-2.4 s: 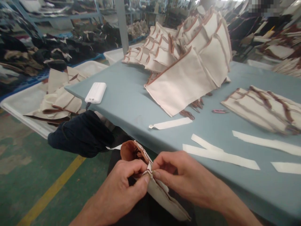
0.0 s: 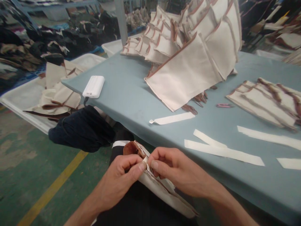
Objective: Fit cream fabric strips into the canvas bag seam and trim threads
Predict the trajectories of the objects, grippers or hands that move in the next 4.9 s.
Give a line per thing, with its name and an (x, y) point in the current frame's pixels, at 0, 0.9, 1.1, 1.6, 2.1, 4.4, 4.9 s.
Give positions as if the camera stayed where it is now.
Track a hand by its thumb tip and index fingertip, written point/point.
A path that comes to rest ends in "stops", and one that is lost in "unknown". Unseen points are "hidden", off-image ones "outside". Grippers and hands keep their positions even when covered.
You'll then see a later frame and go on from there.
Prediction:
cream canvas bag with brown lining: (158, 182) (150, 172) (151, 172) (153, 174) (161, 179) hidden (172, 162)
pink thread snips: (224, 106) (224, 106) (224, 106) (224, 106) (224, 106) hidden (240, 104)
left hand: (145, 163)/(139, 182) (149, 164)/(149, 180) (150, 164)/(151, 179) (151, 166)/(150, 179) (154, 165)/(154, 179) unknown
right hand: (150, 164)/(152, 173) (161, 173)/(158, 178) (160, 171)/(157, 174) (160, 171)/(159, 175) (165, 163)/(171, 172) (221, 100)/(226, 102) (230, 104)/(237, 121)

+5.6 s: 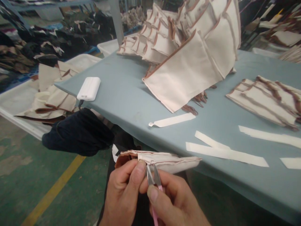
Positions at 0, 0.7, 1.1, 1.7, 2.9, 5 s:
cream canvas bag with brown lining: (158, 162) (156, 164) (157, 164) (164, 171) (154, 182) (172, 179)
pink thread snips: (155, 187) (156, 195) (157, 194) (158, 197) (172, 179) (229, 118)
left hand: (141, 163)/(144, 188) (143, 164)/(141, 191) (145, 164)/(143, 191) (144, 162)/(143, 189) (146, 162)/(152, 178) (152, 161)/(153, 183)
right hand: (136, 186)/(143, 200) (137, 186)/(142, 201) (140, 184)/(141, 198) (142, 191)/(139, 204) (174, 175)/(171, 184) (226, 116)/(225, 114)

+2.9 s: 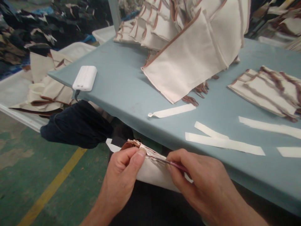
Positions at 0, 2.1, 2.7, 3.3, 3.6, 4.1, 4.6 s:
cream canvas bag with brown lining: (153, 168) (171, 165) (151, 165) (155, 177) (152, 183) (152, 182) (158, 180)
pink thread snips: (170, 164) (228, 108) (226, 114) stops
left hand: (145, 149)/(151, 165) (150, 148)/(151, 169) (147, 155)/(148, 176) (142, 154)/(142, 176) (140, 157)/(141, 176) (145, 161)/(145, 170) (151, 161)/(148, 176)
right hand: (173, 161)/(170, 169) (226, 106)/(225, 104) (158, 161)/(158, 163) (155, 161)/(152, 168) (149, 164)/(156, 173) (154, 162)/(150, 168) (156, 158)/(156, 164)

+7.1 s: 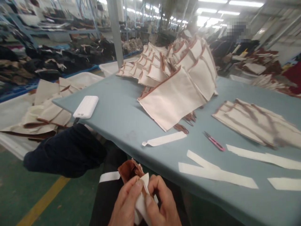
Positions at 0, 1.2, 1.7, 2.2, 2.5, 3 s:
cream canvas bag with brown lining: (140, 195) (136, 205) (142, 217) (129, 201) (127, 194) (137, 212)
cream fabric strip with curled end: (165, 139) (152, 182) (147, 192) (139, 179) (139, 195) (137, 178)
left hand: (139, 177)/(141, 181) (139, 170)/(142, 170) (138, 171)/(136, 187) (113, 161)/(110, 166) (115, 154)/(117, 153) (146, 202)/(145, 188)
right hand: (146, 193)/(146, 200) (147, 173)/(152, 180) (148, 205)/(155, 205) (157, 185)/(146, 178) (155, 189)/(136, 192) (144, 200)/(141, 159)

